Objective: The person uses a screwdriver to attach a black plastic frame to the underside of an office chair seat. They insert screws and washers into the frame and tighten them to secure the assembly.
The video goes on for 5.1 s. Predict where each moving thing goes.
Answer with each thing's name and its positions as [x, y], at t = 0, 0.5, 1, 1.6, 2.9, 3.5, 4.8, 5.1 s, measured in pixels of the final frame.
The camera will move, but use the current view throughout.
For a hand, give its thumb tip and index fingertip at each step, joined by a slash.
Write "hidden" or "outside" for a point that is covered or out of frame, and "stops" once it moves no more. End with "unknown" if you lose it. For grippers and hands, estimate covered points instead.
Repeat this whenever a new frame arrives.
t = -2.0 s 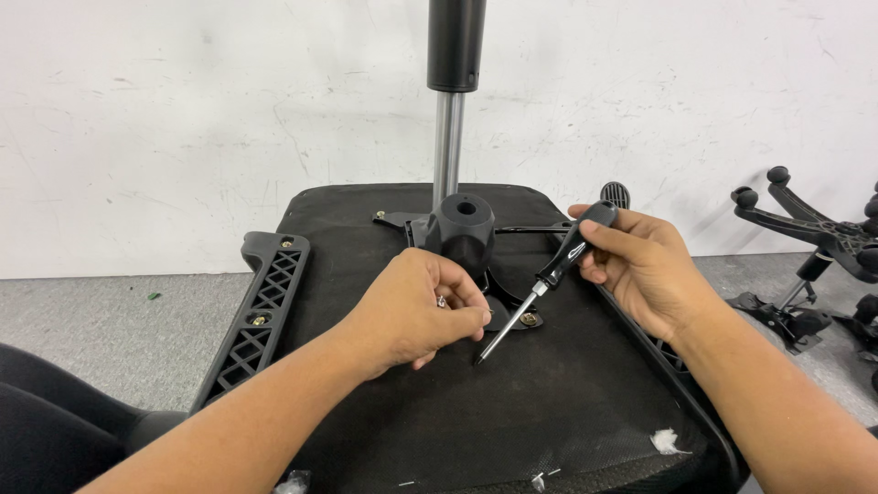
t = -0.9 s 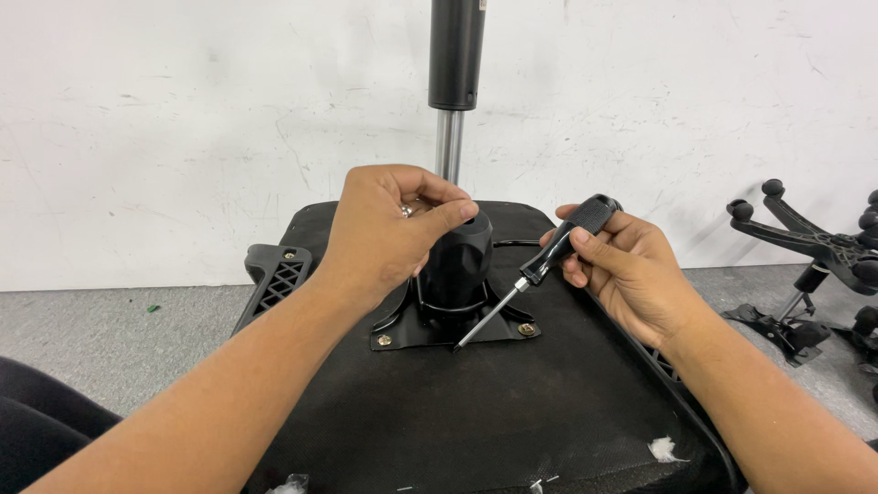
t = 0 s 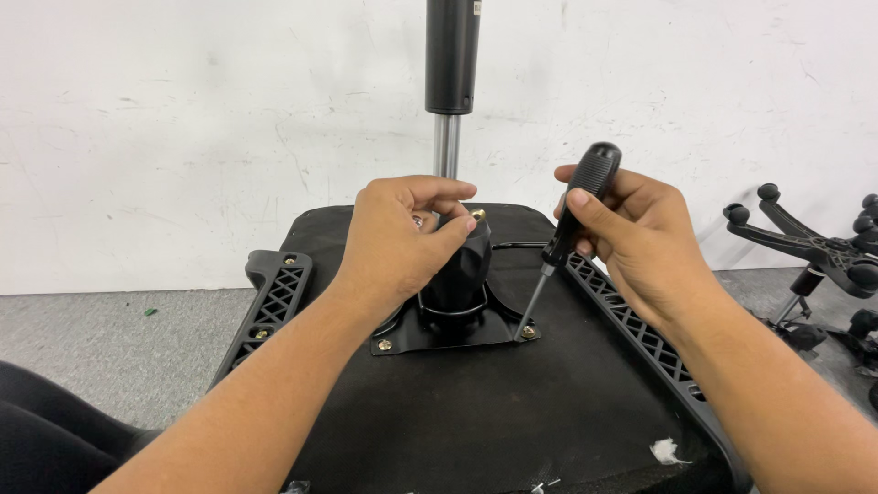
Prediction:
black-handled screwdriver: [558, 247] [538, 228] [533, 221] [536, 216] [540, 231] [540, 244] [566, 228] [555, 237]
left hand: [469, 225]/[474, 196] [471, 208]/[471, 177] [472, 213]/[471, 202] [470, 222]/[472, 216] [468, 223]/[464, 234] stops
right hand: [573, 195]/[559, 185] [494, 217]/[492, 208] [482, 213]/[486, 213] [483, 227]/[493, 225] [528, 245]/[529, 207] [537, 269]/[525, 224] [603, 247]/[583, 208] [589, 257]/[570, 216]

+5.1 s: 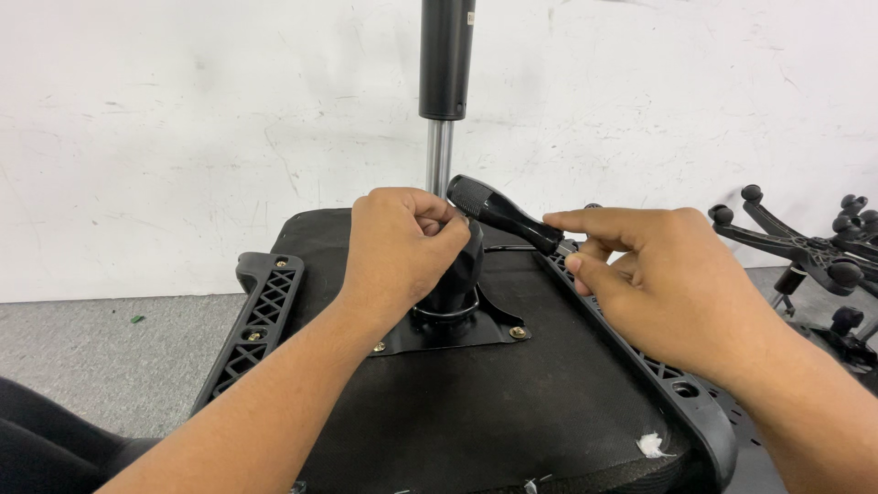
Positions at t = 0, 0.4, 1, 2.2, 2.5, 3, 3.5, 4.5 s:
black-handled screwdriver: [545, 239] [540, 241] [541, 243] [552, 240] [536, 227] [520, 142] [488, 115] [561, 234]
left hand: [459, 224]/[456, 235] [457, 226]/[453, 243] [459, 229]/[458, 238] [462, 240]/[446, 230] [475, 260]/[438, 215] [473, 276]/[439, 235] [473, 275]/[441, 241] [474, 268]/[461, 242]
right hand: [577, 258]/[559, 218] [569, 271]/[545, 233] [581, 277]/[573, 249] [582, 270]/[575, 257] [558, 255]/[535, 268] [504, 185]/[489, 196] [470, 153]/[461, 159] [498, 226]/[504, 230]

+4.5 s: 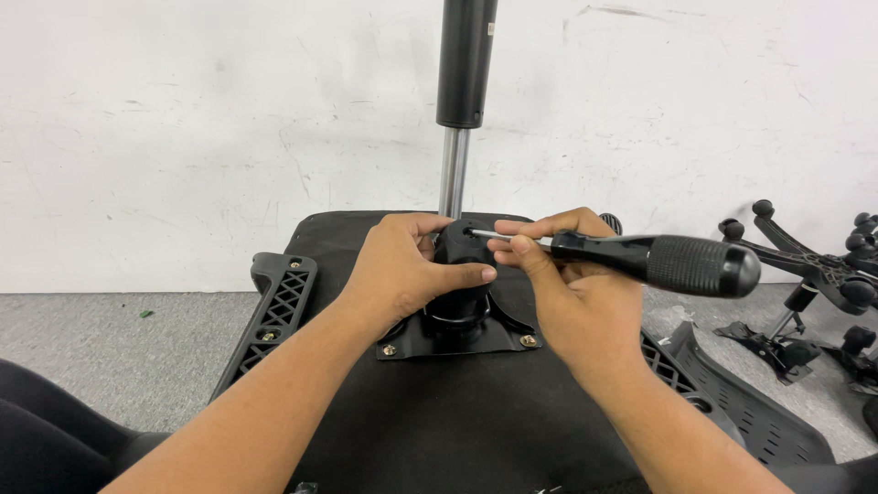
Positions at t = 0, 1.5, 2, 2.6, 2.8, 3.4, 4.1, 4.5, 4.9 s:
black-handled screwdriver: [583, 247] [613, 216] [583, 203] [510, 217] [512, 221] [514, 225] [537, 265] [565, 260] [569, 255]
small brass washer: hidden [464, 204] [468, 219] [477, 229] [474, 230] [478, 234] [476, 236] [483, 240] [483, 239]
left hand: [493, 277]/[480, 251] [455, 201]/[466, 202] [463, 217]/[463, 205] [467, 225]/[469, 219] [465, 227]/[467, 225] [470, 241]/[470, 239] [467, 236]/[468, 238] [474, 240]/[474, 243] [474, 240]/[476, 240]
right hand: [520, 237]/[525, 241] [548, 213]/[540, 220] [545, 221]/[536, 230] [486, 241]/[483, 236] [476, 244]/[475, 233] [482, 241]/[482, 242] [536, 292]/[529, 263] [599, 304]/[584, 269] [613, 292]/[580, 248]

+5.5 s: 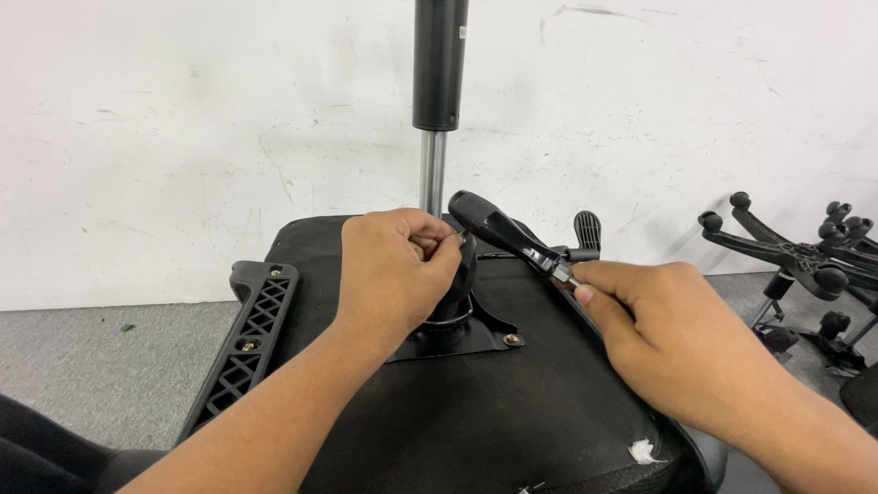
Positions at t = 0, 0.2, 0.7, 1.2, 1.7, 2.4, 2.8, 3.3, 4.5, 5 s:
black-handled screwdriver: [545, 261] [550, 249] [545, 263] [538, 270] [534, 265] [535, 265] [587, 194] [534, 276] [426, 251] [248, 254]
left hand: [452, 240]/[451, 241] [452, 241]/[451, 242] [450, 243]/[450, 245] [449, 243]/[449, 248] [451, 243]/[451, 246] [451, 242]/[454, 243] [448, 243]/[450, 244] [452, 242]/[454, 250] [377, 183]/[388, 233] [195, 198]/[196, 229]
right hand: [577, 288]/[573, 296] [591, 275]/[585, 298] [571, 290]/[580, 324] [563, 301]/[568, 330] [564, 298]/[561, 325] [565, 300]/[556, 313] [630, 251]/[608, 270] [567, 308]/[565, 339] [440, 295]/[444, 316] [311, 277]/[303, 284]

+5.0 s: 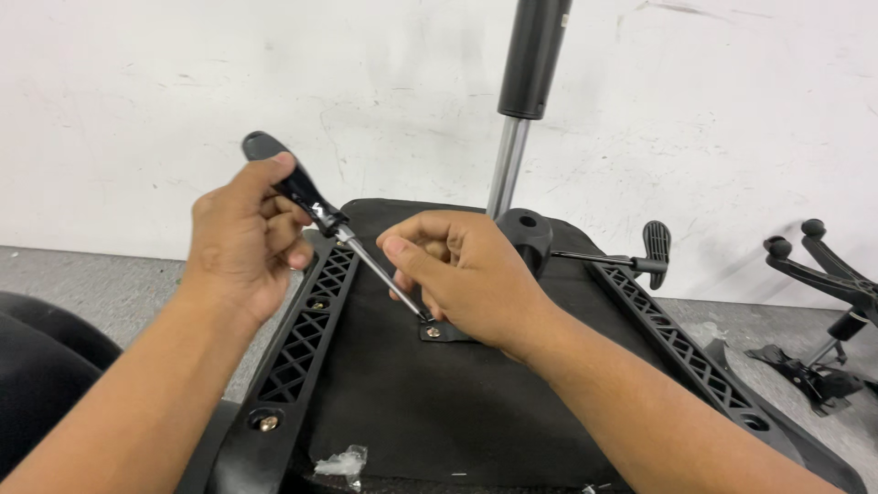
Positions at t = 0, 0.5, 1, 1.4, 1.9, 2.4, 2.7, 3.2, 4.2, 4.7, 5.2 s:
black-handled screwdriver: [328, 220] [166, 258] [107, 390] [128, 471] [129, 482] [131, 456] [120, 441] [76, 397] [20, 324] outside outside
flat brass washer: hidden hidden outside outside outside outside outside [215, 456] [205, 359] [180, 395] [159, 403]
left hand: [286, 160]/[285, 190] [93, 211]/[97, 242] [52, 367]/[44, 385] [103, 428]/[102, 432] [113, 442]/[105, 454] [90, 418]/[75, 437] [66, 398]/[55, 423] outside outside outside outside
right hand: [391, 248]/[379, 255] [247, 259]/[242, 249] [202, 321]/[199, 317] [216, 327]/[218, 324] [221, 331]/[222, 331] [226, 332]/[227, 331] [225, 333]/[225, 332] [227, 342]/[215, 343] [171, 392]/[190, 391] [176, 386]/[176, 392] [161, 393]/[153, 401]

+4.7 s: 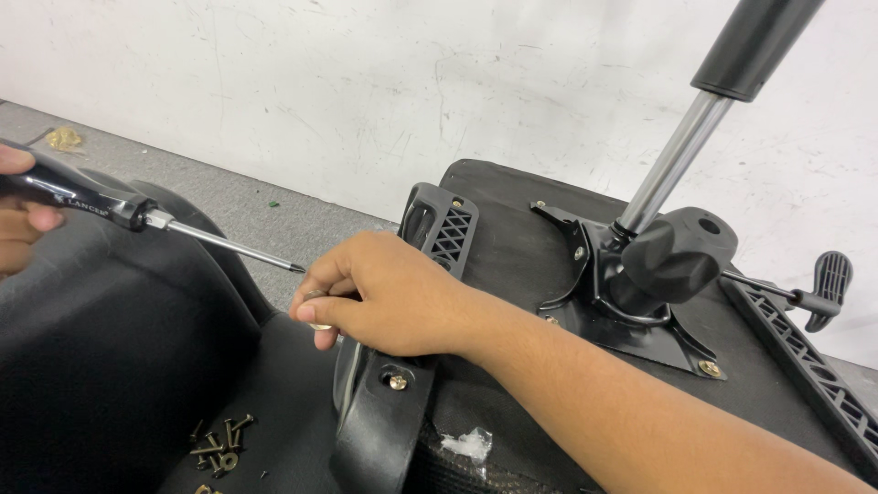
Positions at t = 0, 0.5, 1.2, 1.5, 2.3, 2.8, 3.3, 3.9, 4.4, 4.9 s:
black-handled screwdriver: [126, 210] [123, 208] [184, 202] [344, 200] [603, 325] [705, 396] [702, 418] [684, 411] [692, 416] [724, 421]
flat brass washer: [320, 325] [300, 328] hidden hidden [678, 313] [726, 309] [721, 318] [710, 340] [710, 350] [739, 354]
left hand: [62, 198]/[71, 225] [50, 197]/[70, 235] [133, 197]/[150, 232] [273, 152]/[271, 179] [626, 211]/[621, 254] [748, 314]/[728, 331] [724, 332]/[710, 349] [698, 338]/[695, 343] [709, 350]/[703, 353] [736, 355]/[734, 359]
right hand: [303, 314]/[297, 318] [289, 316]/[276, 322] [387, 216]/[365, 223] [551, 222]/[523, 215] [685, 319]/[675, 313] [742, 322]/[738, 305] [745, 331]/[745, 315] [723, 351]/[710, 322] [724, 373]/[698, 344] [760, 362]/[731, 344]

